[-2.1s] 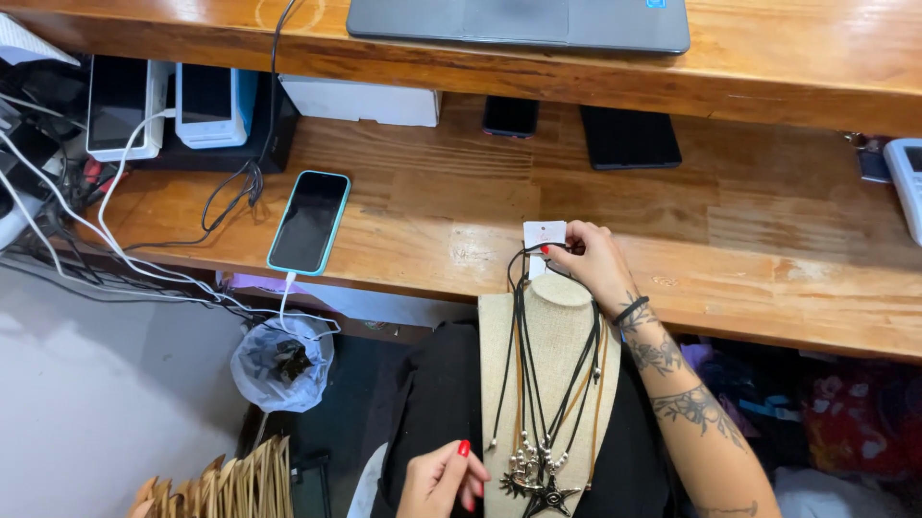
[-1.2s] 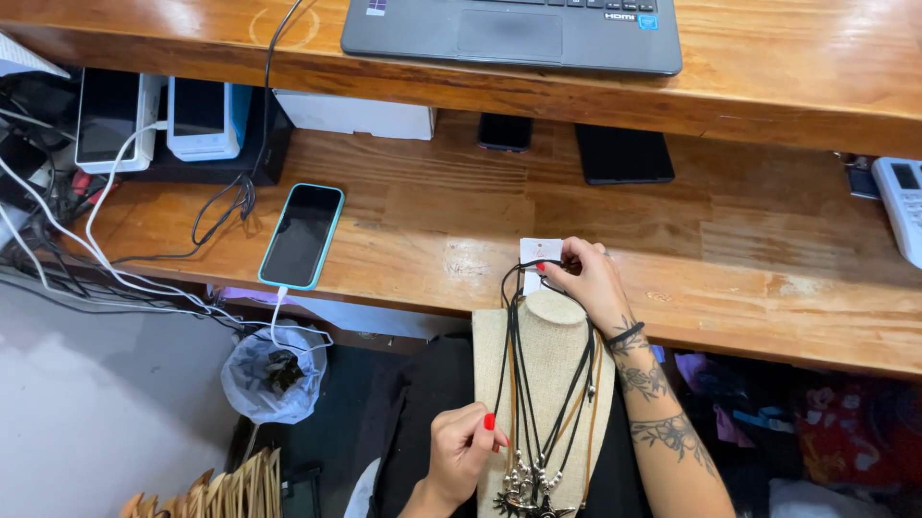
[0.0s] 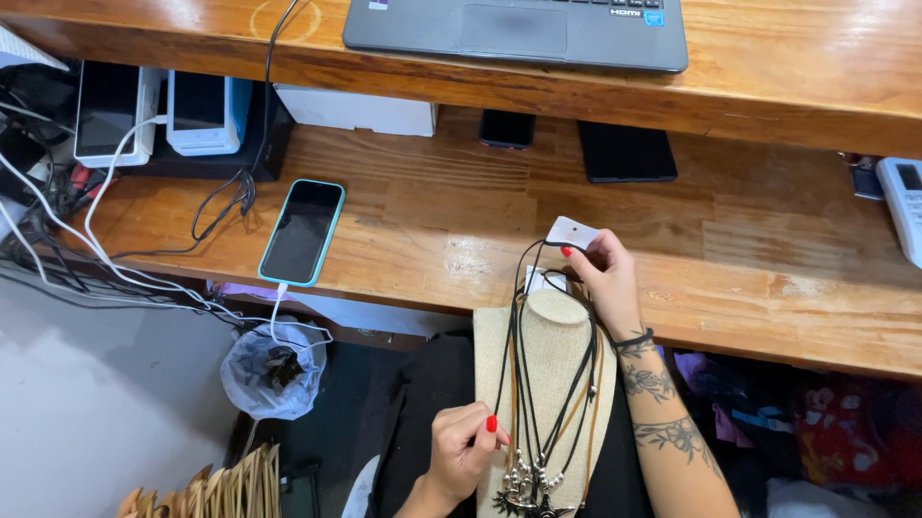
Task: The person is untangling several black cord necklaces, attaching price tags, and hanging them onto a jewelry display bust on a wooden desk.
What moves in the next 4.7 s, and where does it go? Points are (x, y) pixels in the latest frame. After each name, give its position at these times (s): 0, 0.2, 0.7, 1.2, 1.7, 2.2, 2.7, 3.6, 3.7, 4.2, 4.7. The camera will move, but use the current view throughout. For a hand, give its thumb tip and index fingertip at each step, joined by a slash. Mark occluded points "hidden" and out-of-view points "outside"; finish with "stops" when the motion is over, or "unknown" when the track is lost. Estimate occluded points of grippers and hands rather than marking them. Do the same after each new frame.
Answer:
black cord necklace with starfish pendant: (545, 386) (545, 386) (589, 416) (653, 494) (670, 303) (578, 225) (512, 204) stops
black cord necklace with silver outline pendant: (545, 404) (545, 404) (545, 404) (545, 404) (545, 404) (545, 404) (545, 404) (546, 395) (545, 395) (549, 396) (555, 383)
left hand: (493, 419)/(505, 445) (493, 419)/(506, 445) (511, 435)/(493, 368) (798, 401)/(753, 407) (564, 140)/(542, 169) (454, 163)/(461, 165) (408, 173)/(396, 176) (548, 284)/(542, 253) (547, 285)/(538, 265) (558, 279)/(535, 269) (556, 253)/(555, 238)
right hand: (567, 251)/(575, 250) (578, 247)/(589, 239) (644, 340)/(663, 338) (647, 477)/(609, 423) (725, 406)/(705, 427) (651, 257)/(645, 280) (572, 231)/(574, 237) (638, 223)/(635, 212) (639, 224)/(637, 213) (645, 221)/(642, 214) (655, 215)/(648, 205)

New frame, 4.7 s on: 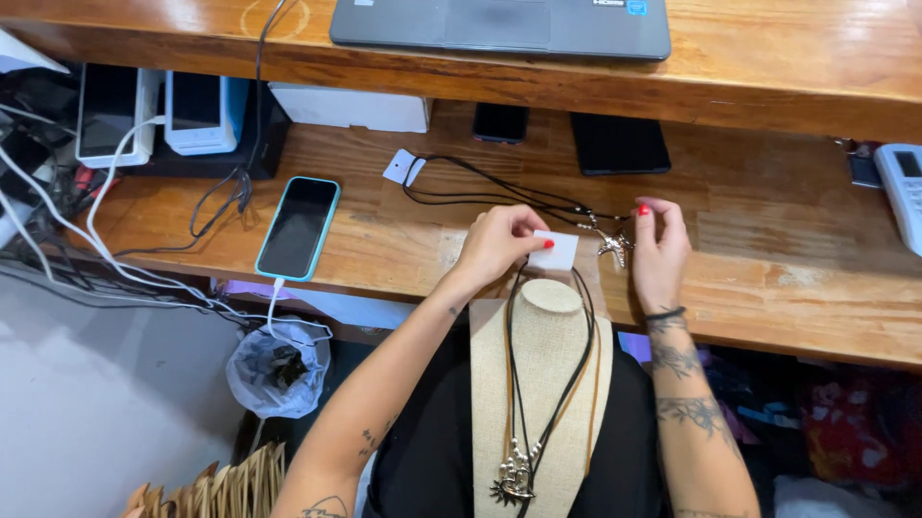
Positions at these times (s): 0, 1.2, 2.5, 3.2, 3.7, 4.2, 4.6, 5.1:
black cord necklace with silver outline pendant: (545, 371) (619, 306) (593, 230) stops
brown cord necklace with sun pendant: (546, 399) (546, 399) (546, 399) (542, 395) (541, 391) (544, 386) (548, 382) (591, 387)
left hand: (549, 245)/(549, 231) (488, 372)/(517, 398) (477, 187)/(466, 203) (558, 279)/(559, 288) (560, 280)/(567, 277) (565, 276)/(574, 269) (581, 268)/(606, 274) (638, 303)/(663, 298)
right hand: (648, 207)/(641, 197) (775, 232)/(772, 228) (705, 210)/(733, 202) (730, 215)/(741, 204) (731, 217)/(741, 205) (731, 217)/(739, 205) (726, 218)/(750, 208) (591, 476)/(509, 418)

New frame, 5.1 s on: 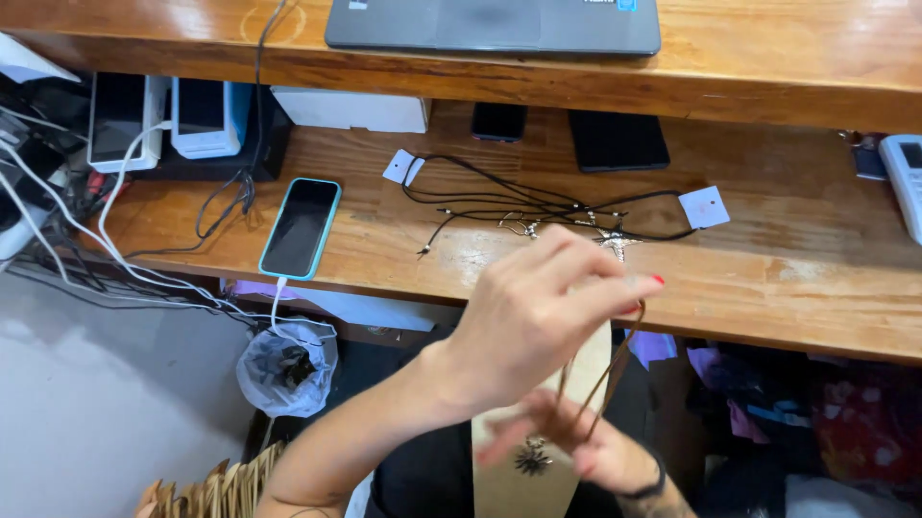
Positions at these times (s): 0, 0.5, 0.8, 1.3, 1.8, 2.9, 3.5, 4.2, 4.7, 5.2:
brown cord necklace with sun pendant: (588, 377) (578, 281) (579, 245) (548, 252) (546, 249) (546, 249) (546, 249) (546, 249) (546, 249) (598, 241)
left hand: (632, 291)/(655, 285) (501, 186)/(515, 174) (467, 210)/(475, 201) (453, 236)/(457, 230) (448, 231)/(448, 219) (452, 231)/(445, 230) (459, 235)/(442, 232) (454, 236)/(439, 235) (454, 233)/(439, 236) (624, 200)/(616, 186)
right hand: (586, 463)/(506, 408) (643, 369)/(633, 391) (656, 279)/(653, 298) (629, 265)/(626, 273) (792, 222)/(748, 240) (794, 222)/(742, 237) (778, 218)/(728, 235) (780, 219)/(730, 235) (787, 220)/(734, 234) (628, 217)/(633, 146)

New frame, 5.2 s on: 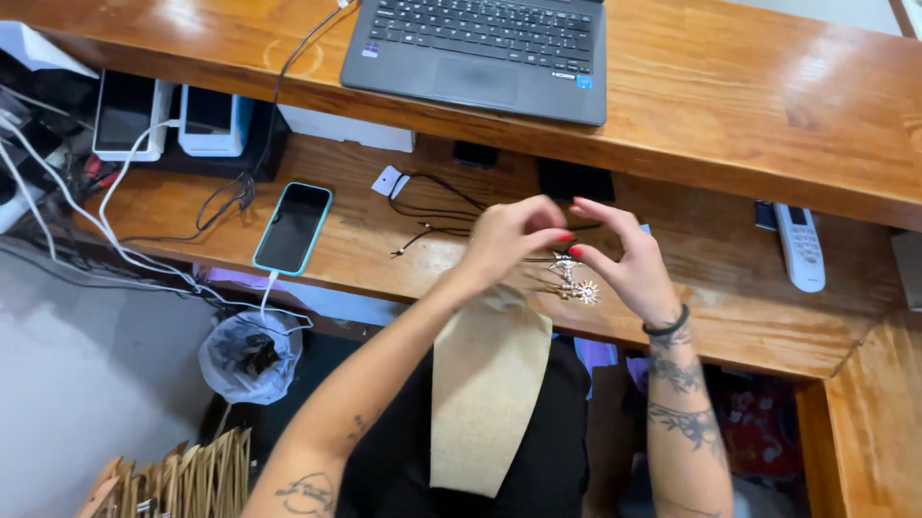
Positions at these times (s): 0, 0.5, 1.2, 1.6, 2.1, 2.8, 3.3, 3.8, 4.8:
black cord necklace with silver outline pendant: (576, 230) (576, 230) (576, 230) (576, 230) (576, 230) (557, 246) (555, 228) (549, 177) (530, 404)
brown cord necklace with sun pendant: (547, 266) (710, 317) (478, 428) (485, 371) (488, 380) stops
left hand: (569, 236)/(564, 225) (695, 310)/(703, 306) (473, 402)/(475, 403) (471, 294)/(469, 293) (424, 292)/(433, 288) (432, 307)/(441, 306) (436, 307)/(444, 307) (433, 311)/(431, 294) (467, 471)/(486, 479)
right hand: (571, 249)/(578, 196) (796, 298)/(789, 300) (532, 409)/(530, 421) (515, 283)/(510, 280) (567, 281)/(557, 275) (629, 246)/(653, 250) (634, 195)/(647, 196) (648, 96)/(668, 100) (631, 319)/(651, 320)

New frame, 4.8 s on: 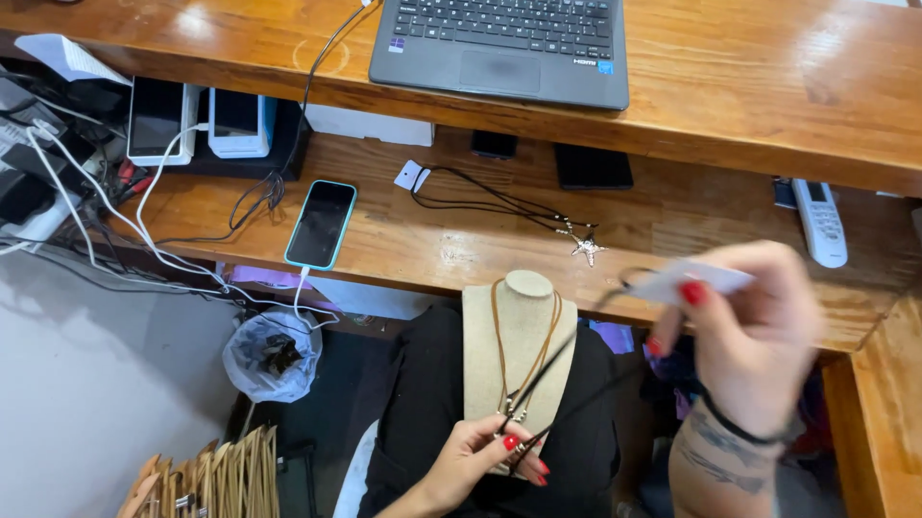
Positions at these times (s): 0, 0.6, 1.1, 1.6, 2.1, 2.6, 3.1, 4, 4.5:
black cord necklace with starfish pendant: (498, 203) (498, 203) (498, 203) (498, 203) (498, 203) (501, 202) (523, 201) (724, 266) (583, 360)
black cord necklace with silver outline pendant: (583, 367) (521, 351) (519, 357) (516, 367) stops
left hand: (516, 438)/(534, 447) (513, 401)/(539, 410) (514, 411)/(532, 421) (454, 443)/(472, 448) (406, 235)/(412, 231) (432, 179)/(414, 179) (469, 176)/(471, 167) (822, 207)/(847, 194) (645, 279)/(667, 268)
right hand: (687, 276)/(706, 277) (521, 240)/(525, 240) (535, 263)/(541, 265) (572, 285)/(570, 292) (609, 335)/(592, 336) (617, 337)/(588, 339) (627, 330)/(599, 331) (615, 299)/(602, 301) (542, 442)/(518, 437)

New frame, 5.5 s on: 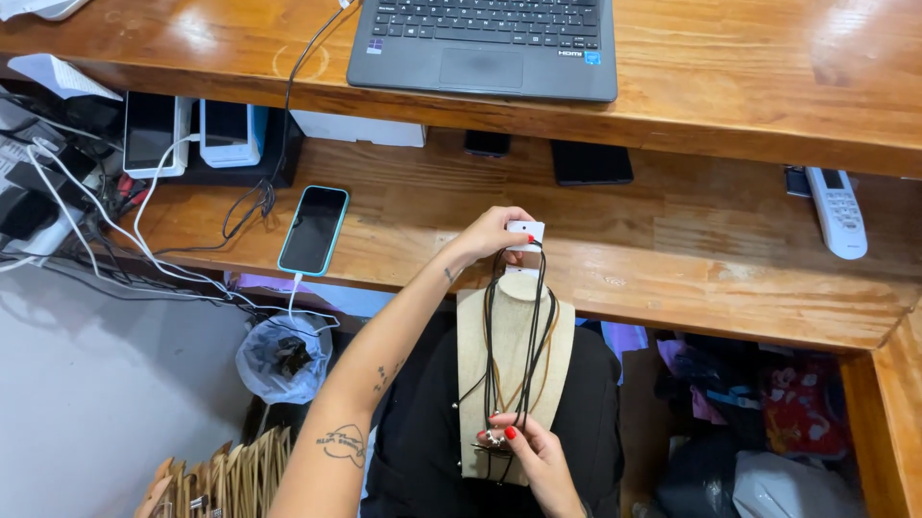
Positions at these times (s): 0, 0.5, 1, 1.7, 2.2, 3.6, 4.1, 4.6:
black cord necklace with starfish pendant: (516, 345) (518, 351) (518, 354) (517, 352) (517, 351) (581, 201) (540, 214) (504, 207)
left hand: (527, 239)/(536, 233) (528, 255)/(540, 247) (529, 255)/(539, 244) (530, 250)/(536, 239) (530, 251)/(537, 239) (558, 68)/(561, 29) (454, 154)/(450, 141) (417, 168)/(408, 157)
right hand: (509, 427)/(493, 422) (502, 439)/(496, 422) (513, 445)/(504, 429) (507, 445)/(506, 440) (508, 445)/(505, 439) (624, 308)/(614, 294) (615, 250)/(609, 246) (578, 237)/(583, 227)

